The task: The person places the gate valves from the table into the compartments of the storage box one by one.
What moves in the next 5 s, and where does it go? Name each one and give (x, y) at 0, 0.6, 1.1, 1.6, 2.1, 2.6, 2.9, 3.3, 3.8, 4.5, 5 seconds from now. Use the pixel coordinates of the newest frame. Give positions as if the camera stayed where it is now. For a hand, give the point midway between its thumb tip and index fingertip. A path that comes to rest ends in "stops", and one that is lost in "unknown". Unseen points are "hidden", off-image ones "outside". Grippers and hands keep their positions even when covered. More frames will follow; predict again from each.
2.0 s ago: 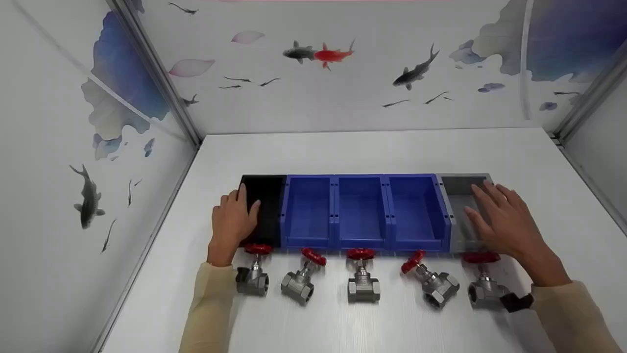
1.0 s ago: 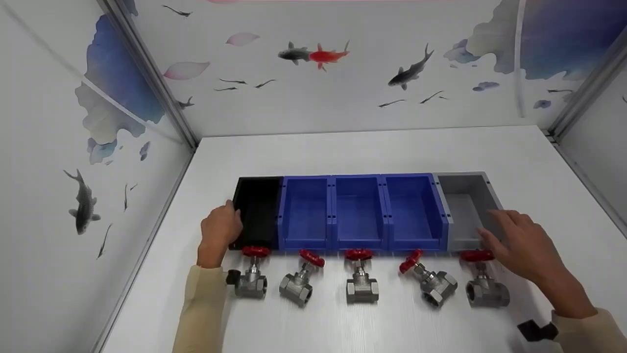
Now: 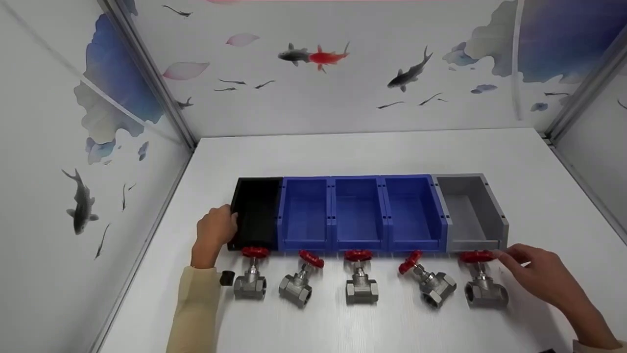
right hand: (497, 257) (493, 265) (490, 267) (486, 268) (490, 267) (478, 272) stops

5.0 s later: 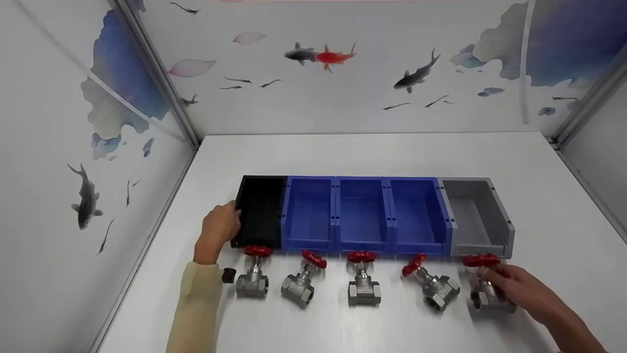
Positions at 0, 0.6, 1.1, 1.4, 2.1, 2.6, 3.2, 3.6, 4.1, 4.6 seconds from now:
steel gate valve with red handwheel: (488, 287) (491, 284) (495, 279) (501, 270) (500, 249) (491, 235) (484, 226) (480, 223) (474, 223) (470, 223)
right hand: (482, 275) (484, 272) (487, 266) (491, 255) (491, 231) (484, 218) (477, 211) (475, 208) (468, 211) (464, 210)

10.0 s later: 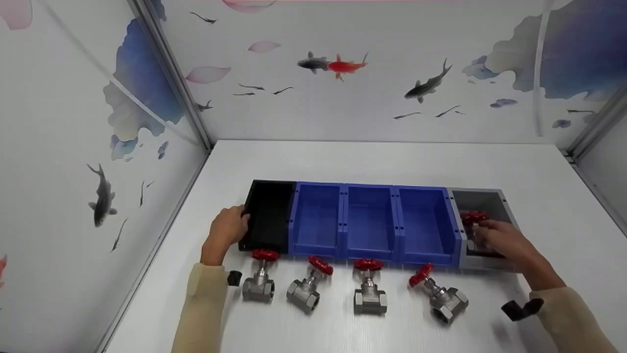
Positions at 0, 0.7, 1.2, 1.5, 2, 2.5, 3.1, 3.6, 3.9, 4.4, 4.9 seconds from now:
right hand: (476, 224) (476, 225) (481, 222) (481, 222) (475, 235) (467, 249) (463, 256) (458, 262) (454, 264) (449, 267) (444, 269)

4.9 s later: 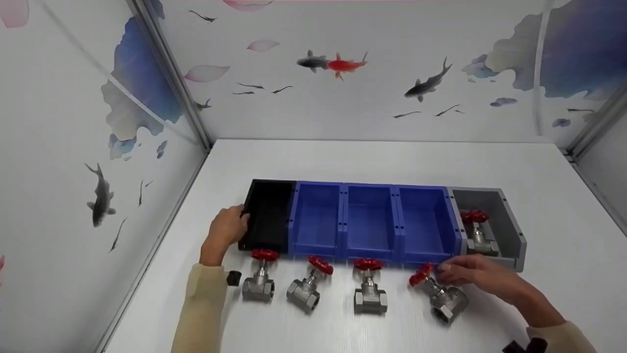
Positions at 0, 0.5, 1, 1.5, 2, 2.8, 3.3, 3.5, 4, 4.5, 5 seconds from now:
steel gate valve with red handwheel: (440, 293) (440, 293) (440, 293) (439, 294) (442, 296) (443, 296) (441, 296) (441, 294) (441, 289) (442, 277) (441, 267)
right hand: (444, 268) (438, 275) (436, 280) (434, 287) (436, 285) (435, 282) (435, 283) (435, 281) (437, 275) (437, 268) (438, 260)

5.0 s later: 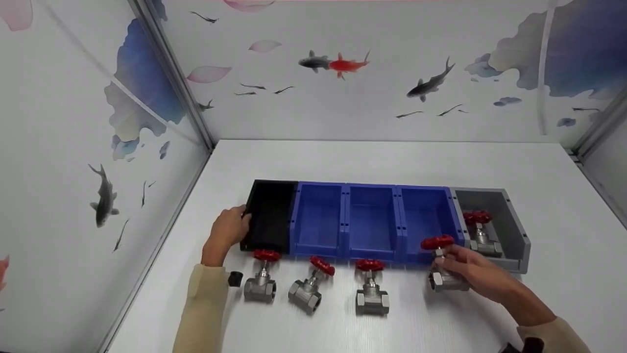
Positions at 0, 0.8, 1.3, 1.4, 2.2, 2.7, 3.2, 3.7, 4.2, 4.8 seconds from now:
steel gate valve with red handwheel: (444, 269) (440, 254) (440, 247) (439, 247) (434, 237) (431, 232) (427, 232) stops
right hand: (440, 261) (435, 247) (435, 239) (434, 238) (429, 229) (426, 225) (422, 224) stops

